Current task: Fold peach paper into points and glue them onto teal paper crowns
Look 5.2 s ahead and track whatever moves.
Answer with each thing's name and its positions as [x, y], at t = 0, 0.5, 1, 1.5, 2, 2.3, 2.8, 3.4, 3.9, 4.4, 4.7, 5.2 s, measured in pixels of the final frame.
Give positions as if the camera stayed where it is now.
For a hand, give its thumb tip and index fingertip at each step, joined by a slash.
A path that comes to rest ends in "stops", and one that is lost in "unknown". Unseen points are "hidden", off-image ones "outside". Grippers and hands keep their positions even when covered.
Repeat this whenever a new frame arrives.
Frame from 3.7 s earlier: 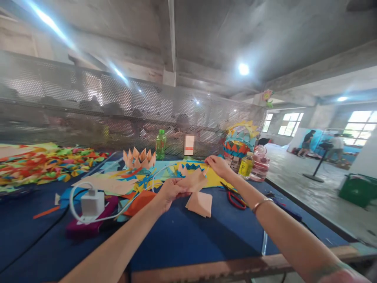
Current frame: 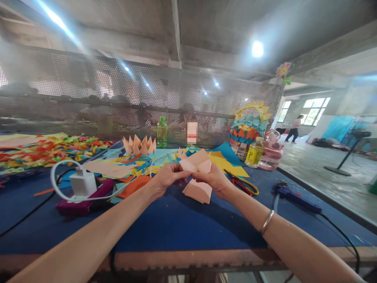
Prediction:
peach paper square: [196, 164] [195, 160] [190, 157] [189, 160] [184, 162] [184, 161] [183, 161] [187, 161] stops
left hand: [193, 174]/[189, 175] [191, 169]/[183, 171] [185, 166]/[178, 166] [182, 160]/[181, 163] [187, 163]/[186, 164] [186, 164]/[185, 165] [187, 166]/[186, 166] [193, 170]/[190, 171] [194, 170]/[192, 170] [193, 169]/[191, 168] [193, 168]/[190, 167] [195, 171]/[192, 169]
right hand: [190, 174]/[192, 167] [193, 171]/[197, 162] [209, 153]/[205, 157] [194, 170]/[204, 163] [195, 168]/[199, 169] [196, 172]/[187, 169] [190, 174]/[188, 172] [193, 170]/[197, 173] [193, 170]/[198, 172] [192, 170]/[199, 176] stops

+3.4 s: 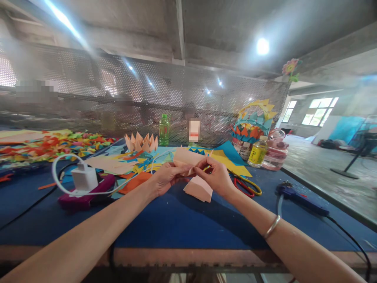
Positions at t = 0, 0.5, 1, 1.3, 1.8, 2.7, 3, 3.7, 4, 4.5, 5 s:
left hand: [195, 167]/[191, 168] [195, 167]/[193, 167] [194, 167]/[192, 165] [194, 165]/[191, 165] [196, 168]/[193, 166] [196, 171]/[191, 169] [196, 171]/[188, 168] [190, 164]/[184, 162] [190, 164]/[186, 165] [191, 164]/[186, 167] [193, 168]/[190, 167]
right hand: [194, 168]/[198, 171] [194, 168]/[199, 170] [193, 167]/[200, 173] [193, 166]/[201, 175] [193, 167]/[201, 174] [195, 167]/[200, 174] [196, 166]/[200, 172] [192, 173]/[192, 178] [193, 169]/[191, 165] [196, 171]/[189, 170] [192, 170]/[194, 171]

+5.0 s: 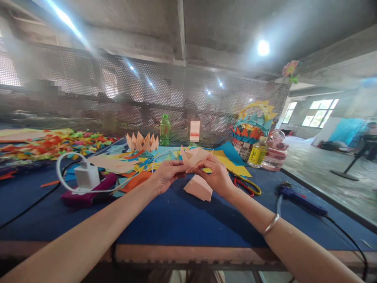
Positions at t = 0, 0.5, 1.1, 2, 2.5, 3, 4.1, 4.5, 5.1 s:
left hand: [193, 167]/[190, 166] [195, 170]/[193, 168] [196, 172]/[193, 167] [196, 169]/[194, 167] [196, 168]/[194, 170] [196, 168]/[193, 170] [199, 170]/[193, 175] [196, 167]/[191, 172] [193, 165]/[188, 171]
right hand: [193, 170]/[194, 170] [194, 168]/[199, 172] [193, 167]/[201, 170] [193, 166]/[197, 172] [193, 167]/[200, 173] [193, 165]/[202, 175] unknown

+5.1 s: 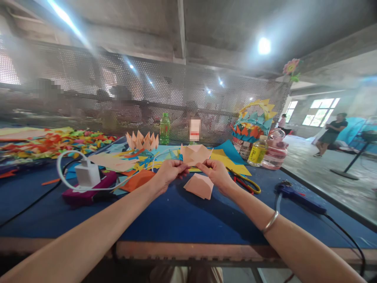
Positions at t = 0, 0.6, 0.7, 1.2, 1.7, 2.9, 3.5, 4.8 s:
peach paper square: [196, 155] [194, 158] [192, 160] [187, 163] [186, 163] [187, 161] stops
left hand: [193, 163]/[188, 169] [187, 161]/[184, 164] [187, 160]/[183, 162] [187, 160]/[184, 162] [187, 160]/[184, 161] [188, 159]/[186, 160] [192, 160]/[187, 162] [195, 167]/[191, 162]
right hand: [197, 163]/[202, 172] [204, 157]/[206, 154] [202, 161]/[203, 158] [200, 172]/[190, 165] [192, 172]/[186, 166] [193, 170]/[191, 168] [192, 167]/[195, 170] [192, 166]/[196, 176]

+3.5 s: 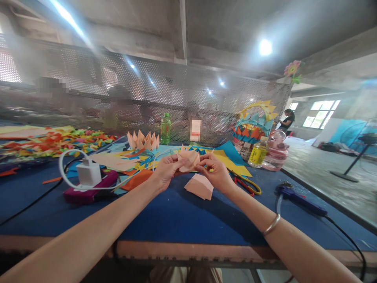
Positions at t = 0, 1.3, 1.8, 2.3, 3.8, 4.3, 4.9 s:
left hand: [193, 160]/[188, 162] [196, 167]/[192, 162] [197, 168]/[194, 161] [196, 166]/[191, 167] [194, 169]/[186, 167] [197, 167]/[193, 171] [198, 167]/[192, 170]
right hand: [193, 167]/[195, 170] [193, 167]/[197, 176] [194, 165]/[196, 175] [193, 167]/[195, 177] [190, 174]/[196, 181] [193, 169]/[196, 175] [192, 167]/[196, 174]

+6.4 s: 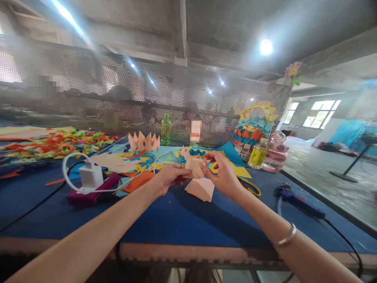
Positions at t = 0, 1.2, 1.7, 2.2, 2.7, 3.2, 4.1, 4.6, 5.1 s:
peach paper square: [196, 168] [201, 178] [201, 179] [201, 184] [190, 195] [191, 199] [188, 196] stops
blue hot glue gun: [297, 200] [299, 198] [319, 200] stops
long translucent glue stick: [279, 210] [279, 210] [370, 262] [346, 240] [346, 240] [346, 240] hidden hidden hidden
left hand: [196, 172]/[189, 174] [202, 178]/[195, 184] [203, 179]/[196, 183] [202, 186]/[194, 189] [184, 188]/[187, 193] [183, 213]/[188, 216] [182, 204]/[189, 211] [183, 202]/[193, 206] [183, 199]/[191, 206]
right hand: [203, 167]/[204, 160] [313, 209]/[309, 207] [339, 206]/[327, 199] [207, 197]/[202, 189] [200, 199]/[198, 207] [199, 205]/[195, 204] [192, 204]/[197, 206] [190, 204]/[198, 206] [194, 202]/[200, 203]

